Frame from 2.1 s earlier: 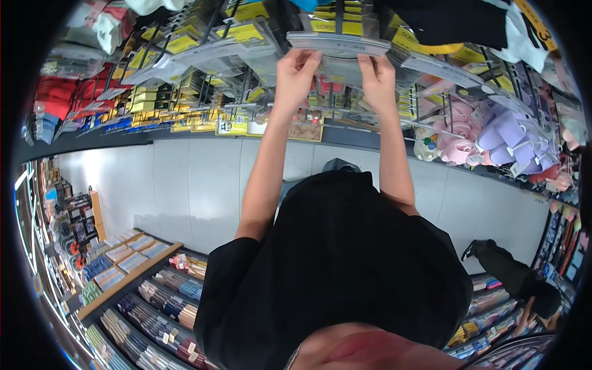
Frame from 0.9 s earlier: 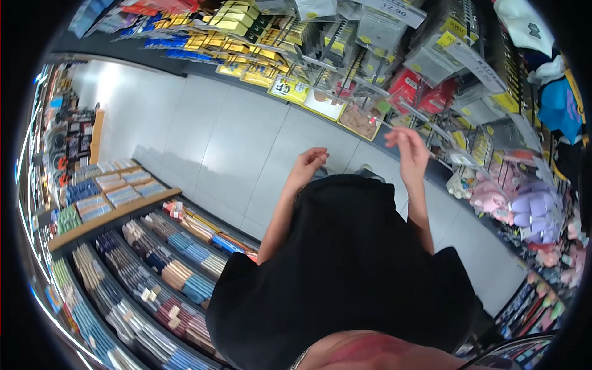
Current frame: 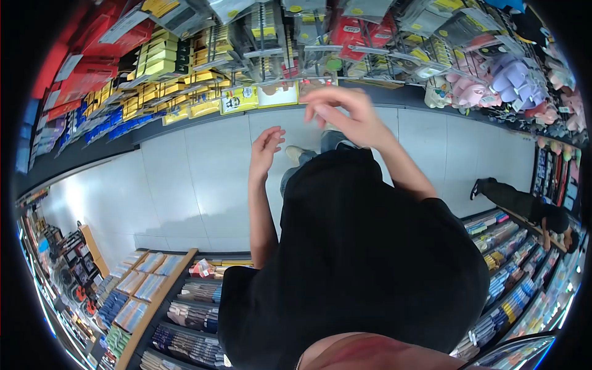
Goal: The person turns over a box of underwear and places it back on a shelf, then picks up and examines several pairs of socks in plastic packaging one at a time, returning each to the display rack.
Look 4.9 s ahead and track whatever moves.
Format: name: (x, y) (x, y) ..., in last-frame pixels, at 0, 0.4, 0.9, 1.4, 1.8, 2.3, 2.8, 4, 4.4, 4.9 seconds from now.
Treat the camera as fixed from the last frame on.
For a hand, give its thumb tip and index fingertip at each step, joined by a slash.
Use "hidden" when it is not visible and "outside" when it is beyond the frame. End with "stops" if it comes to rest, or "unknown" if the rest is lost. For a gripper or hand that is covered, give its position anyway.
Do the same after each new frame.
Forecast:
dark gray socks in plastic pack with yellow label: hidden (318, 59) (321, 48) (325, 82) (308, 114) (311, 116) (329, 104) (360, 75) (331, 70) (337, 68)
left hand: (278, 134)/(280, 129) (305, 69)/(299, 62) (309, 53)/(308, 49) (312, 68)/(312, 69) (289, 92)/(292, 96) (291, 108)/(301, 100) (303, 92)/(310, 88) (328, 117)/(329, 110) (313, 115)/(312, 103) (314, 127)/(303, 95)
right hand: (319, 108)/(304, 100) (335, 84)/(332, 73) (322, 55)/(329, 40) (326, 83)/(328, 80) (317, 123)/(317, 123) (323, 124)/(319, 118) (346, 115)/(341, 108) (366, 87)/(356, 82) (347, 122)/(339, 107) (354, 131)/(358, 132)

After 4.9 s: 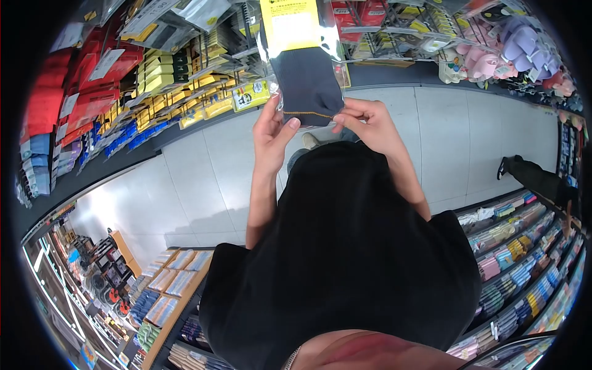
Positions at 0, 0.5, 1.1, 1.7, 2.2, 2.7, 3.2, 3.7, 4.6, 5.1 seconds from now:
dark gray socks in plastic pack with yellow label: (301, 57) (268, 50) (297, 51) (387, 75) (328, 86) (345, 85) (337, 47) (329, 36) (332, 16) (332, 16)
red socks in plastic pack: (345, 18) (345, 18) (345, 18) (345, 18) (345, 18) (345, 18) (345, 18) (345, 18) (345, 18) (350, 59)
left hand: (296, 120)/(282, 90) (290, 121)/(276, 89) (297, 120)/(285, 90) (328, 129)/(327, 106) (304, 103)/(290, 80) (327, 91)/(317, 75) (312, 58)/(303, 50) (308, 55)/(299, 49) (322, 84)/(324, 82) (353, 63)/(344, 56)
right hand: (339, 119)/(344, 120) (334, 118)/(338, 118) (340, 119)/(344, 118) (340, 99)/(334, 84) (334, 112)/(326, 99) (349, 83)/(348, 82) (328, 51)/(330, 46) (325, 46)/(328, 41) (356, 36)/(357, 33) (365, 41)/(362, 41)

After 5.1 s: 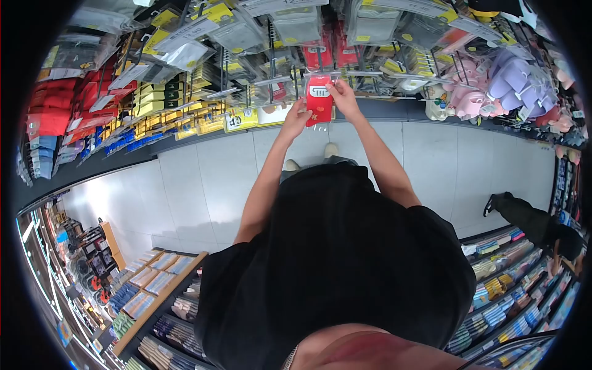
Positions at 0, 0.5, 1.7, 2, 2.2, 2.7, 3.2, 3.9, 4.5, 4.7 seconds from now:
red socks in plastic pack: (319, 100) (323, 129) (332, 127) (316, 131) (308, 131) (294, 114) (311, 127) (279, 148) (313, 130) (328, 122)
left hand: (312, 109)/(307, 100) (317, 134)/(316, 134) (304, 154)/(308, 142) (311, 162)/(319, 152) (304, 159)/(311, 152) (307, 162)/(300, 144) (296, 155)/(299, 148) (271, 170)/(272, 163) (304, 133)/(304, 124) (321, 117)/(318, 107)
right hand: (328, 85)/(327, 84) (327, 108)/(327, 108) (343, 123)/(323, 118) (327, 126)/(311, 121) (317, 127)/(306, 124) (296, 149)/(301, 125) (329, 135)/(322, 126) (288, 152)/(286, 143) (325, 133)/(325, 126) (336, 119)/(337, 118)

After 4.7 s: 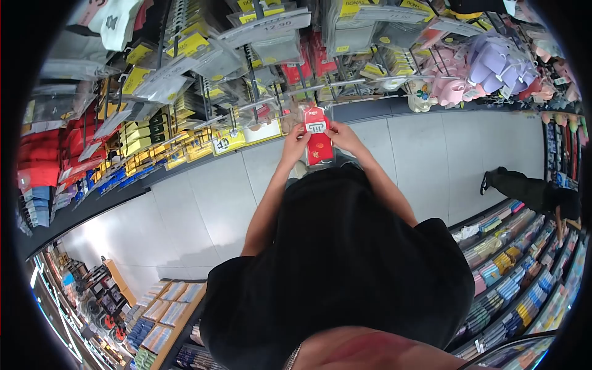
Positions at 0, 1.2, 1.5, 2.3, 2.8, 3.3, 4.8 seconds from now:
red socks in plastic pack: (317, 135) (308, 100) (307, 95) (302, 79) (298, 71) stops
left hand: (310, 132)/(306, 123) (301, 104)/(297, 95) (301, 94)/(298, 85) (301, 108)/(293, 98) (279, 174)/(279, 170) (286, 185)/(287, 184) (365, 118)/(359, 113)
right hand: (325, 131)/(326, 130) (322, 99)/(323, 92) (322, 93)/(324, 90) (312, 81)/(315, 76) (315, 89)/(321, 90) (365, 160)/(365, 160) (387, 101)/(383, 101)

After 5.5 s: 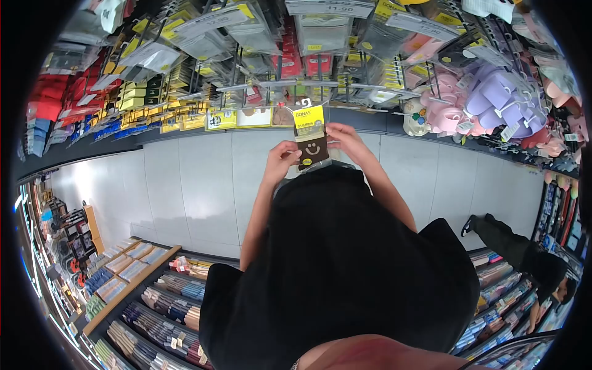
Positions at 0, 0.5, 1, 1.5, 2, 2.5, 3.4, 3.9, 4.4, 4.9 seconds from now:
brown smiley socks in plastic pack: (310, 136) (308, 112) (334, 102) (322, 114) (328, 122) (305, 136) (340, 139) (365, 109) (359, 101) (354, 83)
left hand: (301, 153)/(298, 148) (293, 133)/(291, 127) (311, 134)/(312, 119) (305, 151)/(308, 152) (307, 155)/(309, 156) (290, 163)/(293, 157) (328, 142)/(327, 132) (359, 116)/(352, 97) (353, 108)/(344, 93) (354, 111)/(345, 97)
right hand: (329, 129)/(322, 128) (328, 137)/(326, 124) (349, 138)/(344, 132) (339, 148)/(340, 129) (343, 156)/(343, 138) (326, 165)/(325, 151) (349, 146)/(350, 136) (372, 114)/(372, 109) (370, 100)/(371, 94) (367, 90)/(367, 89)

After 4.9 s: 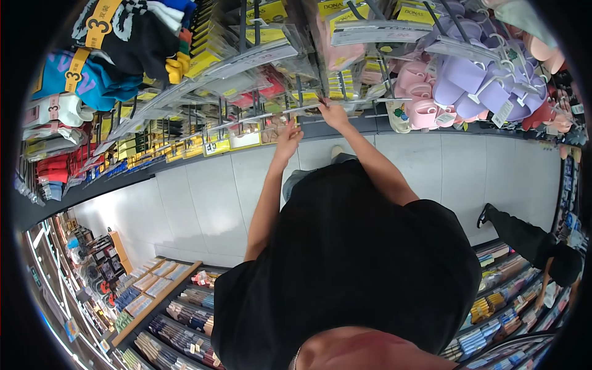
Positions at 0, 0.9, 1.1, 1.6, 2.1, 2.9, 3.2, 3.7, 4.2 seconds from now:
white socks in plastic pack with yellow label: (344, 95) (344, 95) (342, 105) (343, 125) (329, 165) (298, 243) (283, 239) (305, 212) (307, 207)
left hand: (303, 133)/(294, 119) (333, 118)/(321, 103) (334, 117)/(324, 103) (334, 125)/(328, 121) (323, 153)/(321, 150) (296, 237)/(306, 227) (294, 239)/(300, 231) (310, 217)/(315, 208) (306, 216)/(303, 195)
right hand: (318, 105)/(322, 102) (348, 115)/(357, 99) (350, 114)/(358, 103) (350, 125)/(355, 120) (339, 154)/(341, 149) (323, 217)/(321, 211) (309, 210)/(306, 200) (338, 198)/(337, 179) (329, 190)/(333, 164)

